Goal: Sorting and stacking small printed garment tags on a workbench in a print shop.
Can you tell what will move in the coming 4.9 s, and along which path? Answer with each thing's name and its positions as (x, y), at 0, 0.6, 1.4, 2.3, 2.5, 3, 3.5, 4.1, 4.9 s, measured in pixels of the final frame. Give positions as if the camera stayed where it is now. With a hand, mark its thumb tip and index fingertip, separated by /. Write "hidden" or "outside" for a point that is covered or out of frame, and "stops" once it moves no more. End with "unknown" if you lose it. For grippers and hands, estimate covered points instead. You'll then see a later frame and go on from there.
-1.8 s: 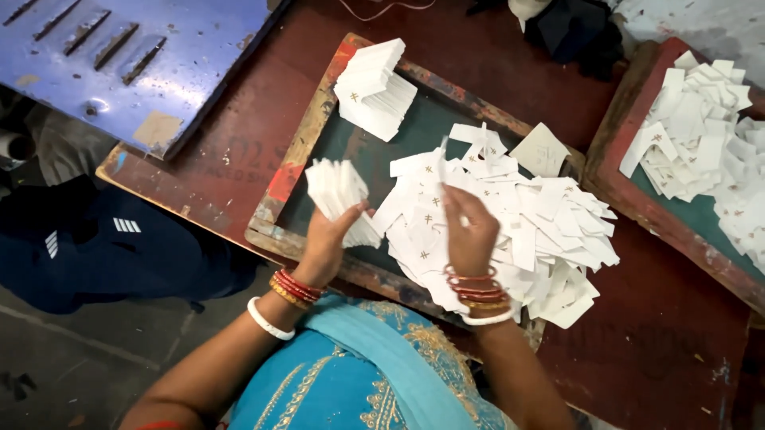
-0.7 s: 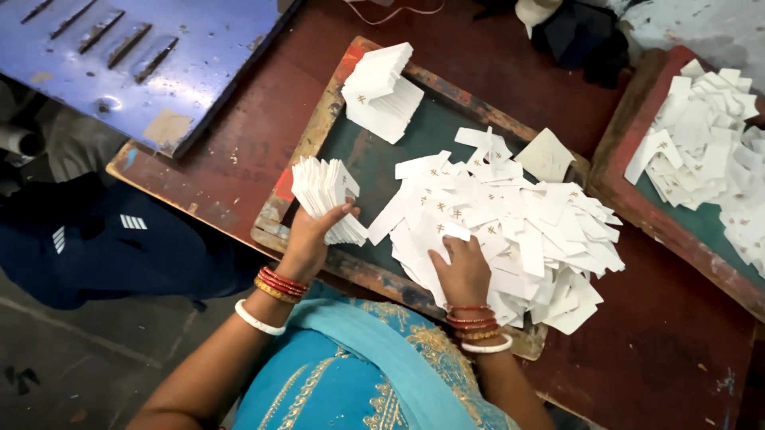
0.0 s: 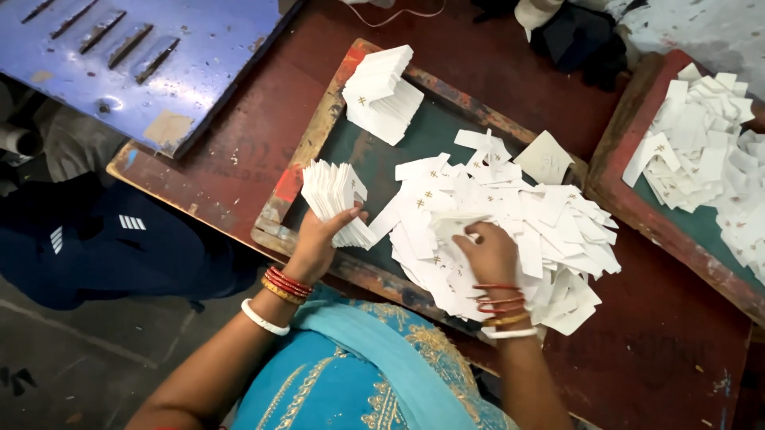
thick bundle of white tags: (335, 198) (338, 198) (358, 194) (342, 189) (367, 206) (375, 213) (350, 189) (358, 198) (356, 192)
single white printed tag: hidden hidden (428, 176) (404, 229) (398, 219) (388, 229) hidden hidden hidden
single white printed tag: hidden hidden hidden hidden hidden hidden hidden (419, 191) (411, 171)
left hand: (355, 214)/(354, 199) (358, 213)/(356, 198) (375, 213)/(375, 198) (349, 205)/(352, 180) (372, 217)/(387, 195) (380, 222)/(400, 208) (368, 208)/(368, 189) (377, 214)/(374, 194) (371, 206)/(378, 183)
right hand: (455, 238)/(468, 232) (413, 233)/(424, 225) (433, 195)/(436, 188) (425, 217)/(425, 214) (402, 200)/(399, 192) (399, 205)/(399, 196) (434, 205)/(436, 202) (422, 207)/(425, 204) (416, 186)/(416, 180)

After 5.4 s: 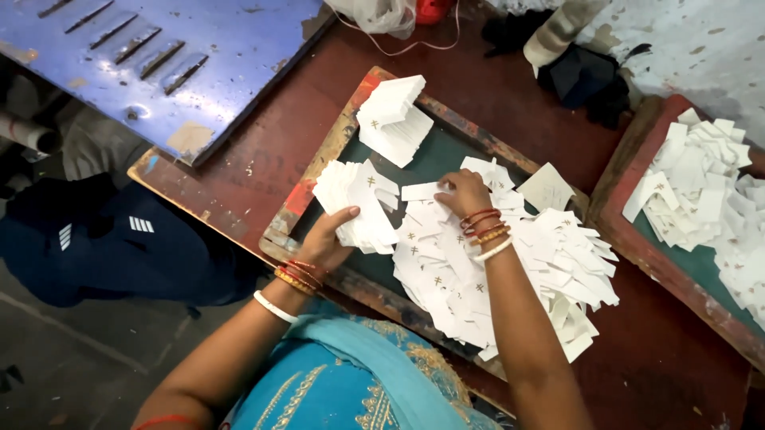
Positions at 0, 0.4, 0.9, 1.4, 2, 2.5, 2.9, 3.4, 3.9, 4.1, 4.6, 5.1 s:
thick bundle of white tags: (354, 202) (353, 195) (374, 199) (436, 251) (568, 343) (652, 390) (625, 393) (662, 392) (646, 372) (641, 375) (624, 379) (663, 393)
single white printed tag: (428, 192) (429, 190) (403, 204) hidden hidden hidden hidden hidden hidden hidden hidden hidden
left hand: (355, 211)/(368, 190) (354, 203)/(361, 180) (384, 215)/(394, 189) (432, 266)/(440, 226) (514, 380)/(469, 329) (595, 427)/(626, 370) (571, 368)/(601, 322) (608, 382)/(624, 341) (605, 378)/(611, 321) (585, 374)/(608, 317) (591, 365)/(587, 317) (605, 346)/(594, 305)
right hand: (439, 198)/(442, 179) (435, 200)/(445, 175) (427, 216)/(423, 208) (456, 249)/(432, 237) (515, 345)/(508, 326) (597, 367)/(607, 353) (583, 380)/(613, 342) (599, 366)/(601, 354) (603, 374)/(643, 348) (594, 386)/(637, 351) (582, 385)/(592, 354) (605, 375)/(630, 340)

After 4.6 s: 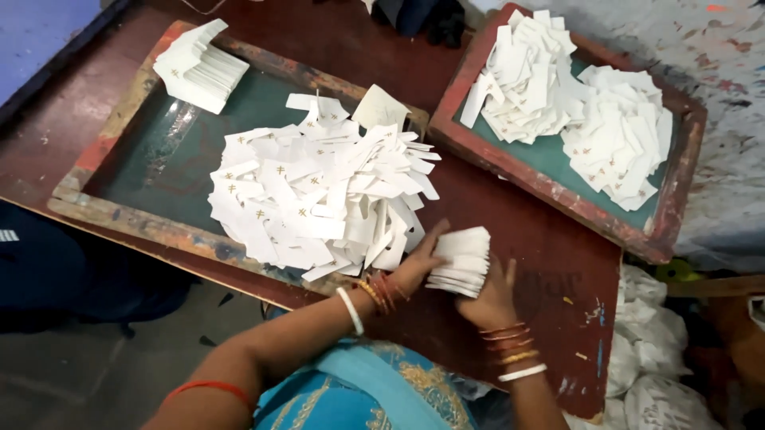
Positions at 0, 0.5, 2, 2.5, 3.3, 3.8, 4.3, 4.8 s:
thick bundle of white tags: (460, 260) (471, 255) (467, 264) (485, 272) (143, 83) (158, 78) (156, 88) (156, 88)
left hand: (456, 265)/(451, 220) (455, 238)/(453, 205) (455, 274)/(466, 231) (461, 281)/(483, 243) (86, 193)/(74, 174) (134, 164)/(119, 136) (146, 156)/(129, 127) (182, 173)/(175, 146)
right hand: (457, 288)/(460, 255) (448, 262)/(471, 224) (459, 274)/(486, 242) (498, 283)/(503, 256) (198, 120)/(208, 94) (211, 122)/(222, 99) (266, 116)/(267, 95) (409, 130)/(441, 131)

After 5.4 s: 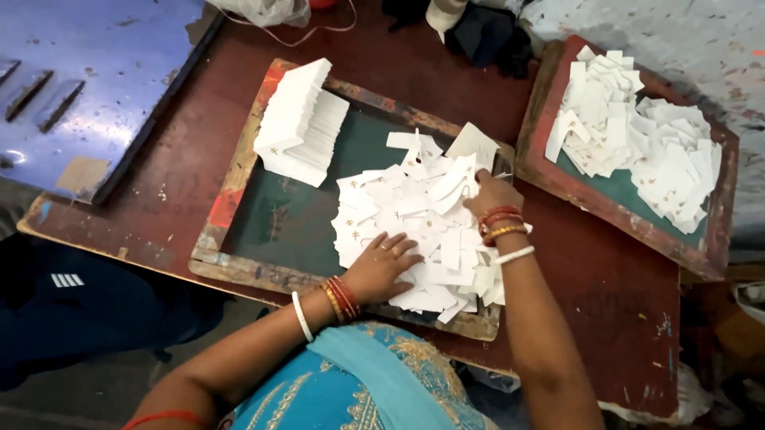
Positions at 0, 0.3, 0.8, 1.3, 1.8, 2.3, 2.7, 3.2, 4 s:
thin bundle of white tags: hidden hidden hidden hidden (358, 241) (353, 237) (330, 214) (353, 220) (355, 220)
clump of loose white tags: (478, 209) (501, 211) (537, 202) (426, 217) hidden hidden hidden hidden hidden
left hand: (410, 284)/(419, 256) (408, 285)/(421, 257) (401, 282)/(417, 257) (313, 243)/(318, 236) (359, 227)/(376, 238) (363, 241)/(368, 262) (337, 222)/(350, 230) (363, 225)/(373, 244) (365, 225)/(373, 236)
right hand: (465, 204)/(484, 178) (517, 191)/(538, 166) (566, 174)/(570, 148) (466, 201)/(467, 190) (374, 247)/(374, 238) (366, 258)/(365, 249) (416, 217)/(413, 214) (376, 251)/(373, 244) (378, 246)/(375, 240)

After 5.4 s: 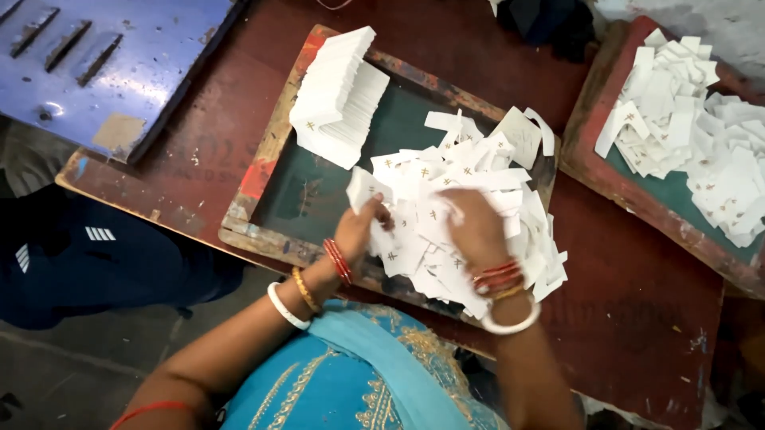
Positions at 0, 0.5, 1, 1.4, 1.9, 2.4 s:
thin bundle of white tags: (368, 193) (386, 198) (355, 183) (379, 191) (402, 197) (395, 211)
left hand: (379, 198)/(386, 220) (403, 211)/(409, 223) (370, 198)/(378, 201) (389, 201)/(398, 213) (411, 212)/(412, 221) (395, 206)/(410, 207)
right hand: (447, 214)/(437, 197) (415, 227)/(413, 221) (505, 179)/(508, 174) (432, 244)/(425, 230) (427, 225)/(424, 216) (419, 224)/(418, 226)

